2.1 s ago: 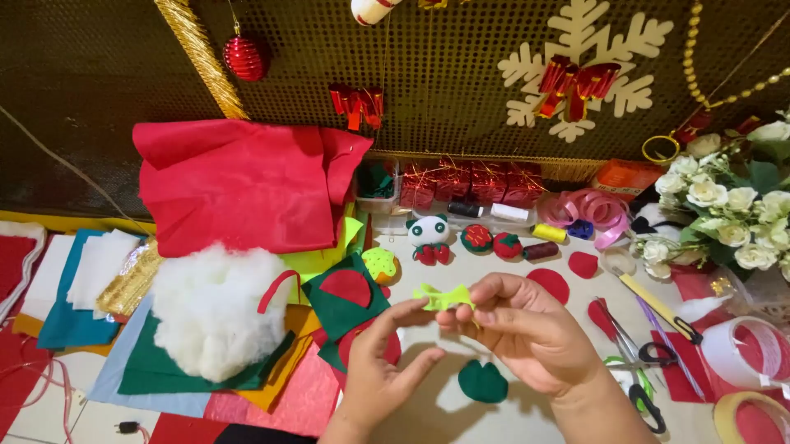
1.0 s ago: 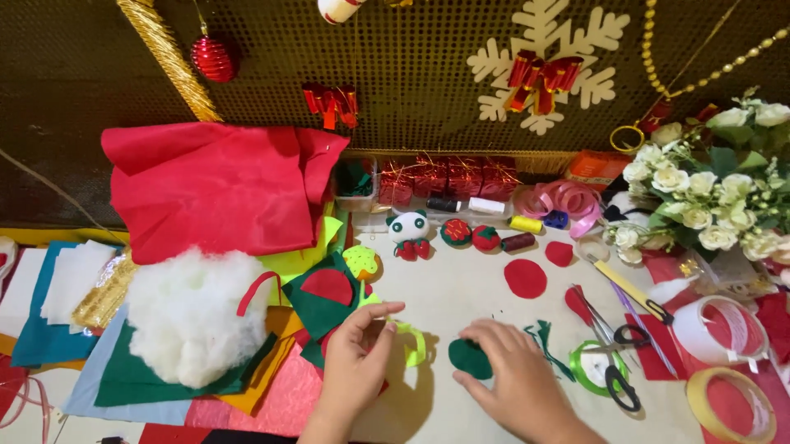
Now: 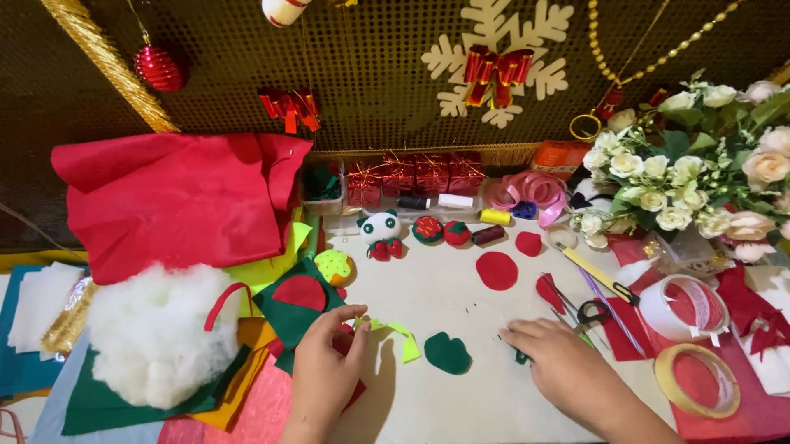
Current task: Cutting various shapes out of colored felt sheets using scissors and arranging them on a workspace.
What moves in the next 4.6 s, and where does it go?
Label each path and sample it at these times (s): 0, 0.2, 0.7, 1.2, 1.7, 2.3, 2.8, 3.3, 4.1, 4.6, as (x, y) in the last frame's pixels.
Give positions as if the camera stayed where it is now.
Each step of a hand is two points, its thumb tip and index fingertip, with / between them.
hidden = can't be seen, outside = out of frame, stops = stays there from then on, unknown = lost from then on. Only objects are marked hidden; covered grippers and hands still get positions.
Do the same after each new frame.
thin neon yellow-green felt scrap: (396, 332) (393, 330) (395, 332) (396, 332) (397, 331) (393, 333) (392, 334) (403, 333) (407, 330) (376, 314)
bunch of dark green felt trimmings: (521, 355) (516, 362) (467, 323) (508, 356) (464, 289) (368, 244) hidden hidden hidden hidden
clear plastic tub of felt scraps: (322, 186) (322, 186) (322, 186) (322, 186) (322, 186) (322, 186) (324, 195) (326, 207) (537, 208) (470, 301)
left hand: (365, 330)/(363, 315) (366, 329)/(364, 314) (368, 329)/(369, 319) (375, 332)/(379, 321) (373, 329)/(376, 318) (374, 334)/(376, 327) (372, 340)/(376, 331) (378, 331)/(380, 324) stops
right hand: (543, 362)/(503, 336) (533, 367)/(511, 357) (477, 325)/(466, 320) (521, 361)/(511, 356) (477, 290)/(462, 287) (382, 240)/(383, 246) (310, 198)/(313, 201) (370, 206)/(358, 202) (631, 153)/(634, 158) (561, 363)/(539, 326)

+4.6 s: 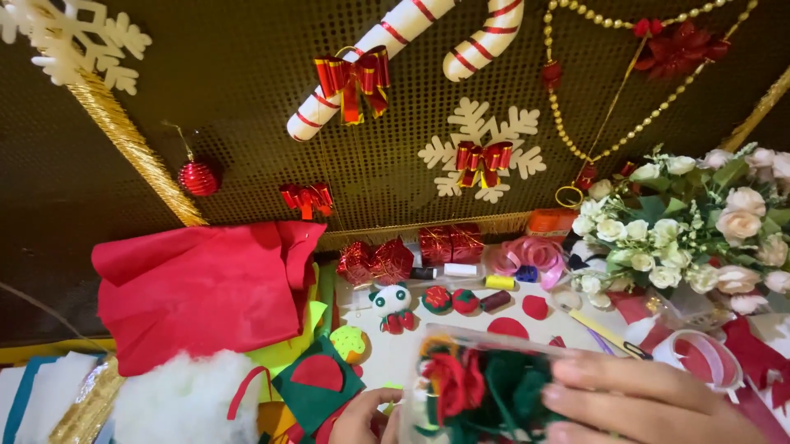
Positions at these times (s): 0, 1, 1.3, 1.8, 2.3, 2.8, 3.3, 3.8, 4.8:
thin neon yellow-green felt scrap: (394, 397) (414, 411) (413, 413) (414, 413) (416, 413) (414, 413) (416, 412) (418, 414) (413, 408)
clear plastic tub of felt scraps: (488, 388) (322, 276) stops
left hand: (402, 414)/(399, 402) (388, 412)/(388, 399) (385, 409)/(382, 396) (391, 411)/(386, 396) (392, 413)/(388, 398) (390, 413)/(387, 397) (394, 413)/(390, 398) (393, 416)/(390, 399) (380, 403)/(382, 393)
right hand: outside/(556, 415) (331, 305)/(324, 301) (366, 289)/(353, 261) (396, 255)/(384, 238) (407, 262)/(391, 238) (392, 265)/(395, 229) (370, 261)/(369, 240) (377, 272)/(371, 233) (349, 301)/(348, 262)

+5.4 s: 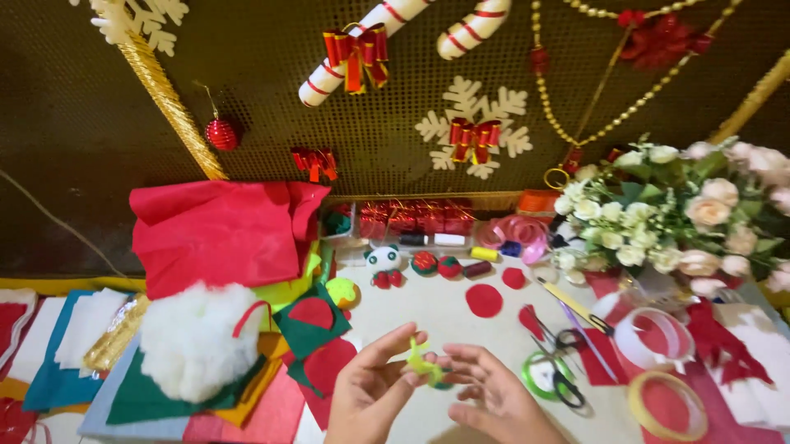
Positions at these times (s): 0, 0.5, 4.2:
thin neon yellow-green felt scrap: (422, 360) (499, 397) (350, 230)
left hand: (417, 383)/(412, 330) (475, 440)/(466, 371) (276, 292)/(245, 266)
right hand: (452, 414)/(444, 353) (510, 430)/(509, 386) (357, 375)/(350, 370)

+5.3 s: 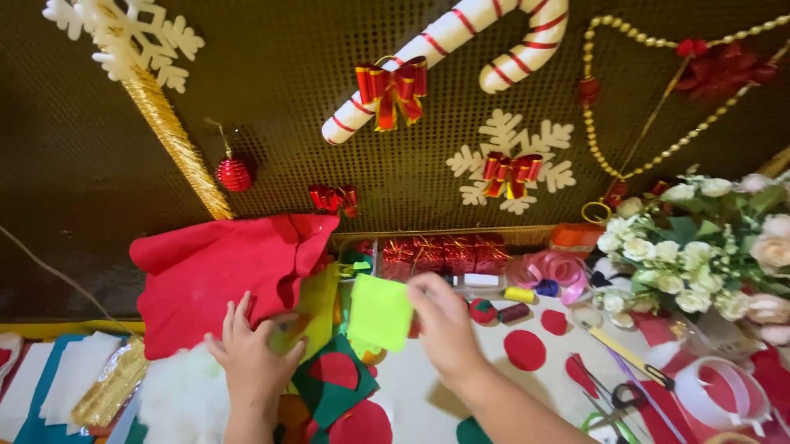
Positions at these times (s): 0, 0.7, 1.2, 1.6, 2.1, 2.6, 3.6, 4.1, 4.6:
large red felt sheet: (226, 274) (248, 296) stops
neon yellow-green felt square: (380, 312) outside outside outside outside outside outside outside outside
black-handled scissors: (615, 412) (615, 412) (615, 412) (628, 418) (652, 428) outside outside outside outside
left hand: (305, 346)/(289, 322) outside outside outside outside outside outside outside outside
right hand: (410, 294)/(400, 295) (626, 443)/(600, 425) outside/(649, 424) outside/(632, 396) outside/(661, 413) outside outside outside outside

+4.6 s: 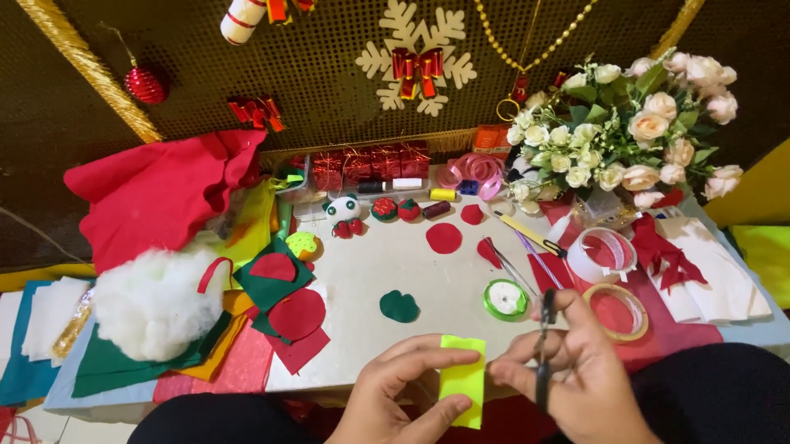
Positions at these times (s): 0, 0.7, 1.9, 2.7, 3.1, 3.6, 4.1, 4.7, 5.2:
neon yellow-green felt square: (463, 380) (432, 370) (460, 395) (463, 400) (463, 403) (462, 399) (466, 382) (470, 364) (472, 358)
black-handled scissors: (544, 342) (546, 397) (499, 414) (489, 419) (485, 422) (479, 413) (493, 384) (504, 354) (516, 353)
left hand: (463, 411)/(471, 365) (438, 392)/(442, 350) (455, 415)/(475, 378) (455, 422)/(478, 387) (459, 424)/(481, 389) (457, 427)/(478, 383) (308, 315)/(306, 267) (459, 376)/(420, 327) (456, 367)/(435, 344)
right hand: (502, 367)/(529, 314) outside/(559, 396) outside/(544, 412) outside/(535, 415) outside/(529, 421) (490, 438)/(522, 410) (499, 409)/(532, 379) (486, 363)/(518, 320) (493, 367)/(527, 324)

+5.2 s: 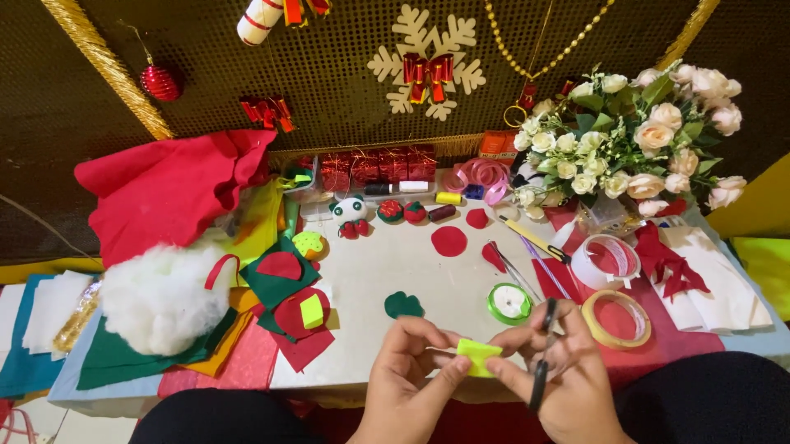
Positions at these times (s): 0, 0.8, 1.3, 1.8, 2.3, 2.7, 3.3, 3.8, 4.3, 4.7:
neon yellow-green felt square: (478, 358) (481, 338) (423, 295) (420, 304) (419, 313) (421, 326) (384, 324) (398, 323) (404, 326) (403, 331)
black-handled scissors: (544, 345) (541, 327) (456, 277) (458, 290) (470, 301) (475, 306) (464, 321) (461, 355) (456, 350) (453, 355)
left hand: (462, 367)/(441, 343) (430, 333)/(403, 289) (448, 362)/(410, 313) (429, 359)/(409, 331) (411, 331)/(407, 316) (410, 336)/(385, 307) (385, 336)/(375, 324) (395, 334)/(390, 312) (400, 340)/(394, 303) (402, 345)/(395, 305)
right hand: (498, 368)/(533, 326) (506, 346)/(539, 305) (437, 296)/(461, 274) (436, 306)/(460, 284) (438, 327)/(460, 279) (440, 333)/(463, 291) (444, 344)/(422, 315) (479, 371)/(457, 374) (463, 362)/(470, 387) (459, 365)/(461, 388)

